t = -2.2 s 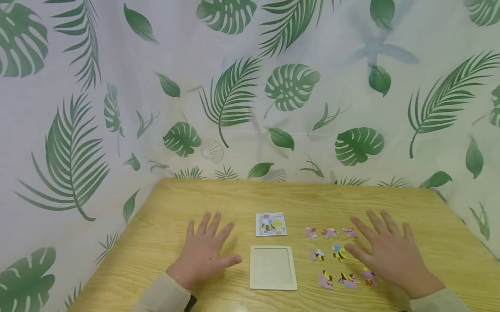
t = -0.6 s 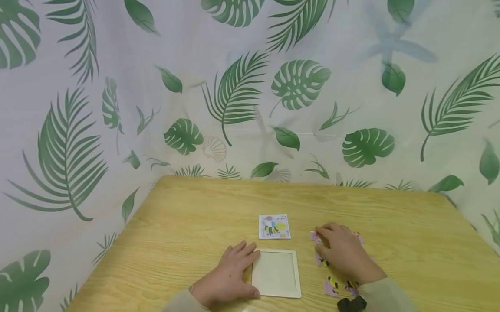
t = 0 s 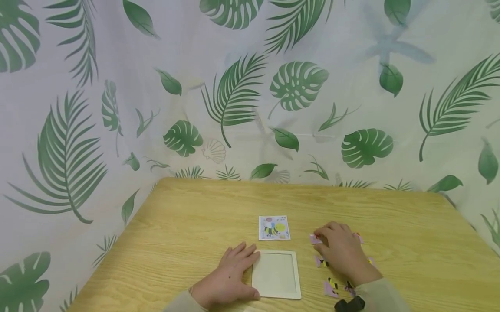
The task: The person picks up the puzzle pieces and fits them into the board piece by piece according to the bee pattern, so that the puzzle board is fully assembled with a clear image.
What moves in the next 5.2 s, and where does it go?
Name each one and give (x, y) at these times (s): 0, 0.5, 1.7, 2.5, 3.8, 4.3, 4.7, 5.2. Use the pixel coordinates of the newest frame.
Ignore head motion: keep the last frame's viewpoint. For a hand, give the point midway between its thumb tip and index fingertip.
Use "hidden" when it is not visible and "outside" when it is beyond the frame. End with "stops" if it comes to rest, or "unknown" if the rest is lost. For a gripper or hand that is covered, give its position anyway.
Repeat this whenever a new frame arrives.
pink corner puzzle piece with red spot: (315, 239) (305, 241) (264, 259) stops
right hand: (316, 232) (308, 234) (270, 251) (270, 252) (272, 250) (281, 244) (298, 240) (326, 229)

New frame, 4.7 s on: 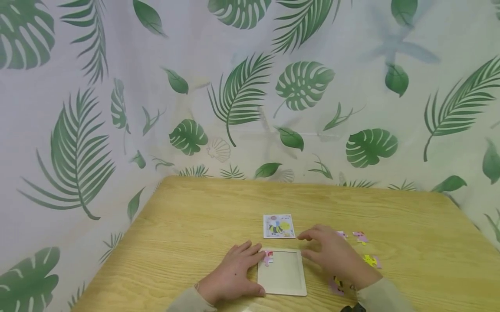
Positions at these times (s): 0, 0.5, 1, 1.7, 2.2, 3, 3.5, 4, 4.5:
pink edge puzzle piece with red tab: (341, 235) (341, 235) (341, 235) (338, 236) (338, 236) (327, 238) (302, 247) (285, 253) (277, 255)
right hand: (303, 239) (331, 227) (342, 226) (340, 230) (340, 230) (331, 232) (308, 240) (294, 246) (288, 248)

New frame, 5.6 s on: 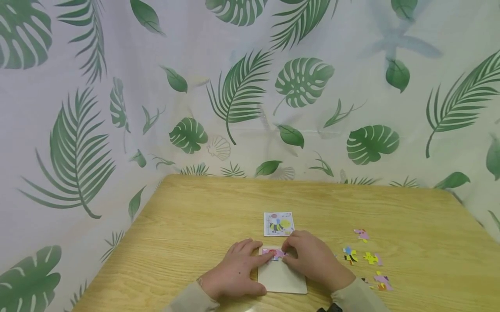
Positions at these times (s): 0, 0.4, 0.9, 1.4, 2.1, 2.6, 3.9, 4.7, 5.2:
right hand: (288, 247) (288, 247) (287, 247) (288, 248) (288, 247) (288, 247) (295, 248) (340, 238) (358, 231)

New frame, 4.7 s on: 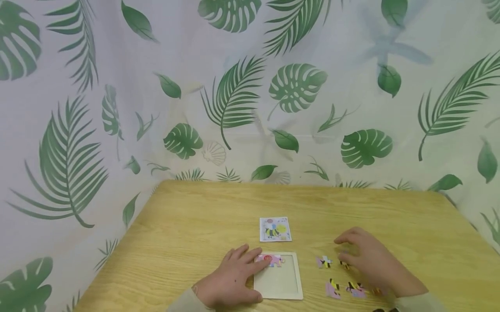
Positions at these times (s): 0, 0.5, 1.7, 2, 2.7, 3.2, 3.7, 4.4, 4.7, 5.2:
pink corner puzzle piece with yellow tab: (356, 237) (356, 237) (357, 238) (357, 238) (358, 239) (359, 237) (346, 238) (325, 245) (315, 248) (297, 255)
right hand: (335, 242) (353, 235) (353, 232) (352, 233) (353, 235) (354, 232) (342, 232) (321, 239) (312, 242) (297, 249)

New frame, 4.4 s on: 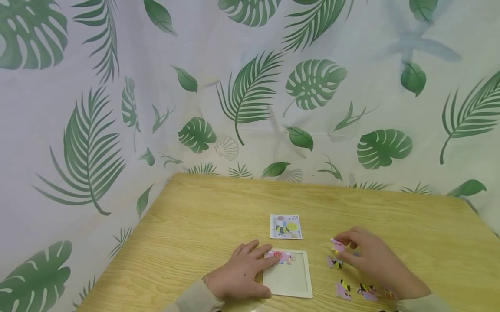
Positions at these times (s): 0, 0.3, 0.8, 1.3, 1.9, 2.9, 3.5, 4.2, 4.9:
pink corner puzzle piece with yellow tab: (338, 246) (328, 248) (309, 254) (301, 258) stops
right hand: (333, 239) (325, 242) (308, 248) (302, 250) (300, 252) stops

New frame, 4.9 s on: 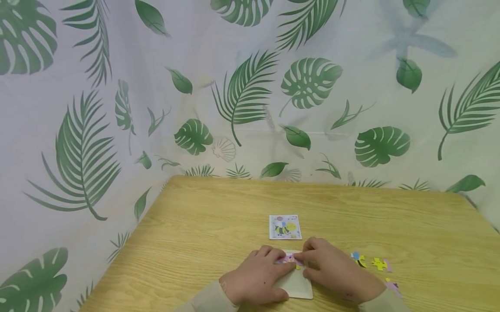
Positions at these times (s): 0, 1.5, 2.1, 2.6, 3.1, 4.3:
left hand: (298, 268) (296, 267) (278, 257) stops
right hand: (302, 255) (301, 256) (301, 255) (301, 254) (313, 246) (335, 252)

